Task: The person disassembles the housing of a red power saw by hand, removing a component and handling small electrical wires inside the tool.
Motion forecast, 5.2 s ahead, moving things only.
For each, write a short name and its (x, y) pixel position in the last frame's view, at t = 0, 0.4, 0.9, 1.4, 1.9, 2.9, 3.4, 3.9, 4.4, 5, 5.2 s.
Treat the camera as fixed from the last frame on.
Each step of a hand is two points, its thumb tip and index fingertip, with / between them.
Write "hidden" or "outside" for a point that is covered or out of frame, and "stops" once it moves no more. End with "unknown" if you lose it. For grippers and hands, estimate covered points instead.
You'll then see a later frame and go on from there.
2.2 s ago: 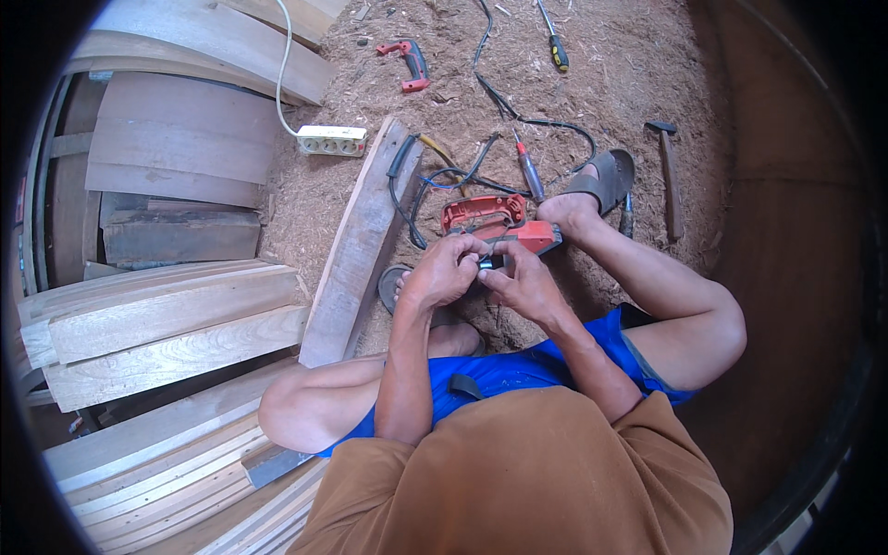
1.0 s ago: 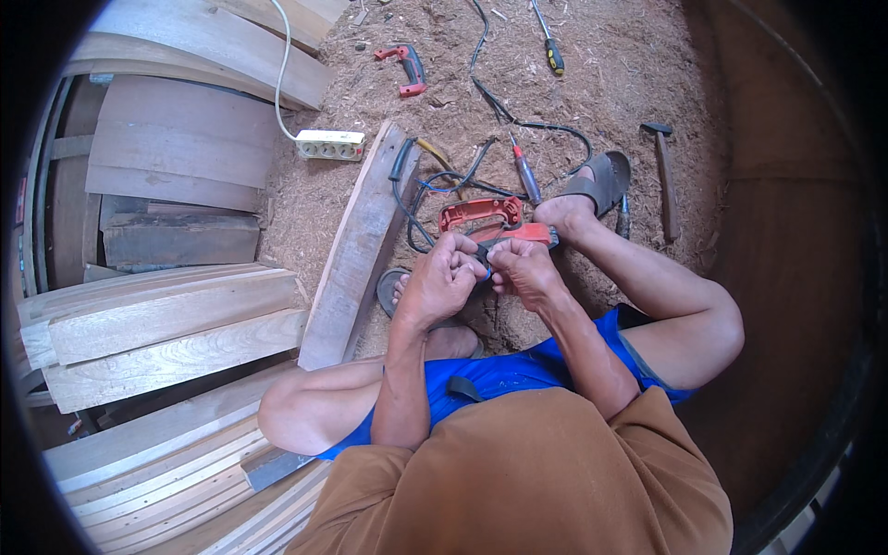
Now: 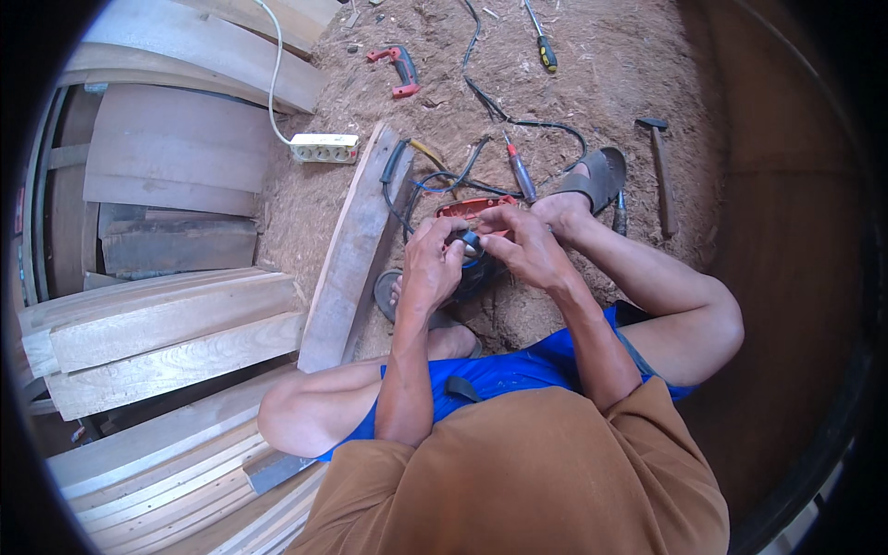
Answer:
roll of black electrical tape: (469, 243) (486, 254) (500, 277) (508, 289) (498, 282) (475, 261) (463, 249) (465, 241) (465, 271) (489, 267) (494, 279)
thin blue and black saw wires: (469, 261) (473, 249) (495, 267) (500, 269) (492, 267) (474, 261) (475, 268) (472, 264) (476, 256) (469, 273) (483, 268)
left hand: (458, 246)/(461, 226) (459, 223)/(470, 220) (495, 261)/(504, 266) (494, 271)/(500, 268) (487, 264)/(485, 255) (464, 255)/(461, 237) (462, 270)/(459, 260) (457, 248)/(454, 232) (451, 278)/(464, 264) (460, 248)/(468, 243) (475, 257)/(475, 259)
right hand: (487, 236)/(482, 220) (501, 267)/(492, 251) (504, 288)/(517, 299) (512, 297)/(524, 308) (496, 279)/(503, 289) (477, 254)/(471, 259) (476, 250)/(480, 255) (477, 253)/(486, 241) (473, 253)/(475, 249) (483, 282)/(482, 266) (488, 292)/(485, 270)

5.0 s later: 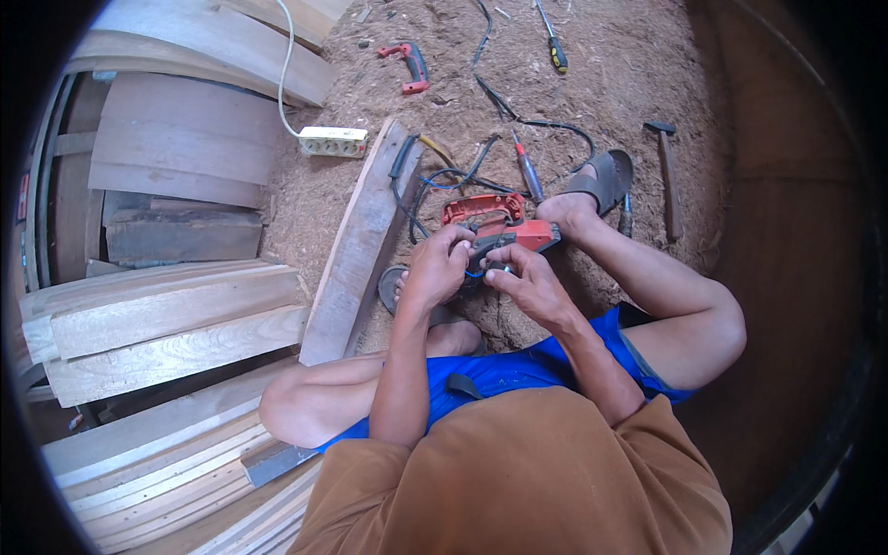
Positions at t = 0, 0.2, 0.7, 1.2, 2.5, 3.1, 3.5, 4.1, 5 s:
roll of black electrical tape: (494, 265) (499, 277) (503, 277) (504, 282) (486, 270) (475, 240) (471, 240) (470, 253) (499, 275)
thin blue and black saw wires: (473, 271) (488, 266) (495, 263) (500, 271) (481, 264) (481, 257) (477, 262) (484, 256) (491, 262)
left hand: (466, 245)/(473, 240) (479, 255)/(480, 257) (493, 264)/(498, 263) (495, 275)/(499, 269) (470, 251)/(471, 243) (467, 253)/(465, 235) (461, 244)/(454, 231) (462, 265)/(468, 246) (490, 254)/(487, 258)
right hand: (488, 279)/(487, 264) (492, 290)/(490, 268) (495, 295)/(497, 267) (497, 295)/(507, 279) (475, 281)/(484, 266) (488, 245)/(483, 256) (485, 248)/(490, 257) (485, 250)/(485, 249) (493, 291)/(500, 267)

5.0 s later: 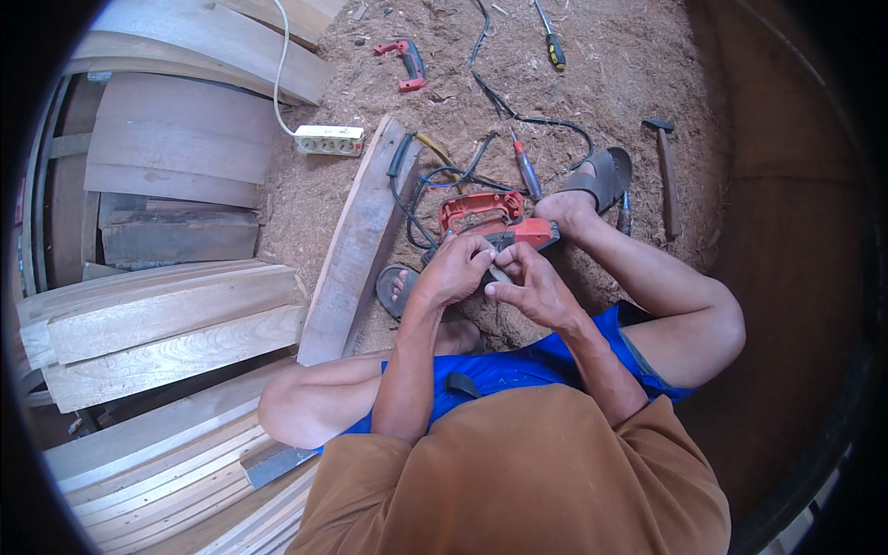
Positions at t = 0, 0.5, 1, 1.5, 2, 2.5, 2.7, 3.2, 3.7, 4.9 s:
roll of black electrical tape: (498, 275) (506, 267) (496, 267) (476, 268) (469, 244) (464, 234) (460, 235) (454, 233) (480, 237) (496, 256)
thin blue and black saw wires: (490, 261) (492, 255) (487, 257) (475, 259) (475, 254) (468, 255) (466, 257) (466, 247) (461, 244) (483, 254)
left hand: (488, 253)/(485, 256) (485, 251)/(486, 256) (481, 262)/(480, 256) (460, 248)/(461, 228) (465, 254)/(460, 239) (457, 244)/(446, 218) (451, 246)/(451, 220) (441, 242)/(442, 230) (457, 237)/(462, 225) (485, 259)/(484, 234)
right hand: (491, 290)/(498, 266) (503, 282)/(501, 261) (495, 281)/(492, 264) (487, 265)/(490, 261) (475, 240)/(477, 255) (472, 244)/(476, 253) (475, 242)/(475, 249) (474, 232)/(472, 241) (488, 255)/(477, 232) (504, 263)/(505, 265)

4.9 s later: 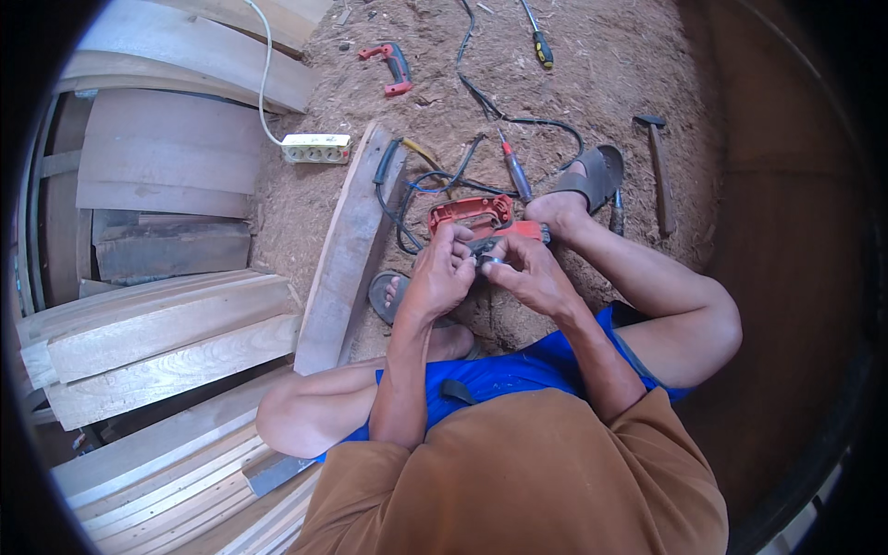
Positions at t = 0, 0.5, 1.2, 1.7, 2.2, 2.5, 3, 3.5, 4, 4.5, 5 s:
roll of black electrical tape: (487, 261) (486, 260) (484, 259) (495, 283) (505, 305) (508, 302) (494, 287) (477, 270) (459, 252) (453, 247) (452, 233)
thin blue and black saw wires: (475, 259) (468, 250) (480, 262) (488, 265) (494, 276) (501, 277) (484, 261) (474, 260) (470, 256) (465, 259) (463, 250)
left hand: (477, 265)/(475, 240) (460, 250)/(456, 230) (468, 267)/(476, 241) (481, 272)/(481, 248) (480, 274)/(488, 272) (488, 279)/(495, 273) (476, 265)/(474, 258) (469, 259)/(469, 246) (468, 264)/(460, 258) (455, 257)/(443, 249) (456, 247)/(440, 238)
right hand: (495, 269)/(497, 270) (474, 256)/(470, 253) (490, 267)/(496, 272) (500, 267)/(505, 270) (498, 282)/(502, 289) (504, 281)/(506, 285) (481, 270)/(490, 274) (475, 252)/(476, 266) (473, 251)/(475, 265) (471, 247)/(468, 258) (480, 229)/(486, 223)

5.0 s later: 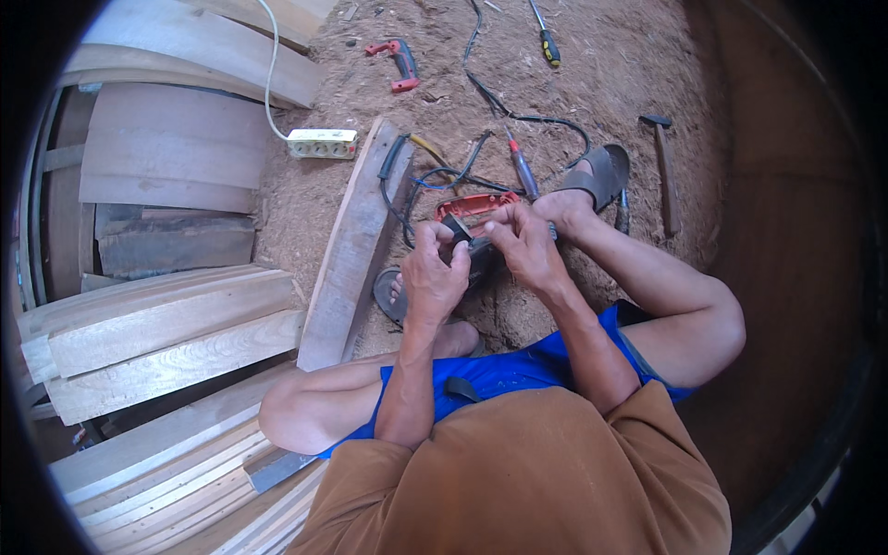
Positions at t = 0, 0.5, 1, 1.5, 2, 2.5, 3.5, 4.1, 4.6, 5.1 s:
roll of black electrical tape: (457, 230) (470, 221) (477, 234) (487, 252) (486, 250) (481, 242) (472, 225) (482, 221) (496, 258) (483, 246)
left hand: (461, 245)/(444, 236) (476, 249)/(459, 240) (466, 251)/(466, 241) (469, 252)/(471, 250) (471, 256)/(473, 252) (467, 243)/(463, 241) (469, 246)/(470, 239) (468, 243)/(466, 237) (471, 253)/(477, 251) (472, 242)/(468, 241)
right hand: (484, 226)/(490, 221) (473, 224)/(462, 203) (484, 240)/(473, 217) (503, 265)/(494, 238) (493, 261)/(505, 260) (470, 249)/(483, 254) (476, 214)/(484, 229) (492, 222)/(495, 229) (512, 281)/(521, 263) (482, 257)/(495, 261)

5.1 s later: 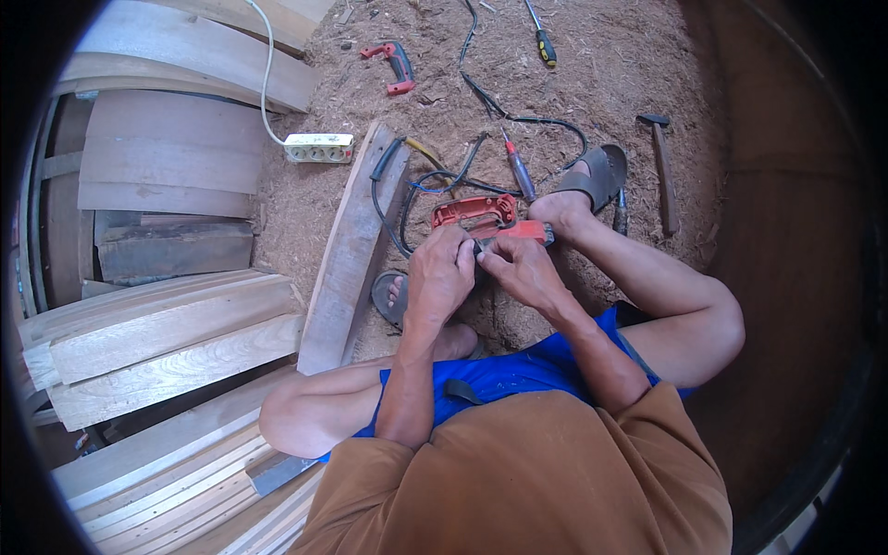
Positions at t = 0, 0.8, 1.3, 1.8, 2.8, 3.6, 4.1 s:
roll of black electrical tape: (481, 248) (464, 223) (467, 219) (471, 216) (479, 223) (498, 275) (508, 281)
thin blue and black saw wires: (473, 244) (466, 242) (472, 240) (476, 240) (468, 237) (492, 261) (498, 266)
left hand: (469, 245)/(466, 244) (470, 248)/(468, 242) (475, 250)/(476, 243) (472, 251)/(469, 243) (465, 233)/(475, 230) (488, 264)/(488, 249) (490, 269)/(494, 259)
right hand: (480, 259)/(494, 263) (474, 217)/(479, 227) (468, 229)/(478, 237) (475, 218)/(476, 222) (481, 221)/(487, 232) (499, 287)/(516, 285) (513, 292)/(530, 298)

